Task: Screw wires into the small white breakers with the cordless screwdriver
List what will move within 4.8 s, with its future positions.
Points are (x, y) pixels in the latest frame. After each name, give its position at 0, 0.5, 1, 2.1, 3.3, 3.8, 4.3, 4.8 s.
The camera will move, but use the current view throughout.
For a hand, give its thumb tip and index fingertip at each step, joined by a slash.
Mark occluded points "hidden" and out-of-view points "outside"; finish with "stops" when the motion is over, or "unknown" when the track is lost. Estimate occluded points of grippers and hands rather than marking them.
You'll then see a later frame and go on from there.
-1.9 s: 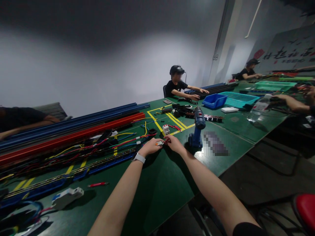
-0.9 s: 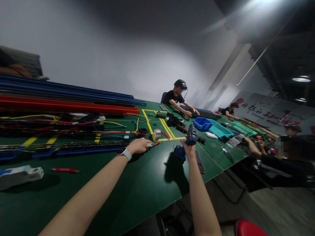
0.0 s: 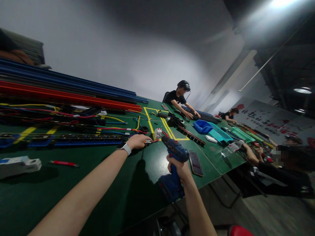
right hand: (168, 157)/(168, 158) (165, 164)/(166, 163) (164, 164)/(166, 162) (164, 165)/(166, 162) (164, 165)/(165, 162) (164, 165)/(166, 161) (164, 165)/(166, 162) (165, 165)/(167, 165)

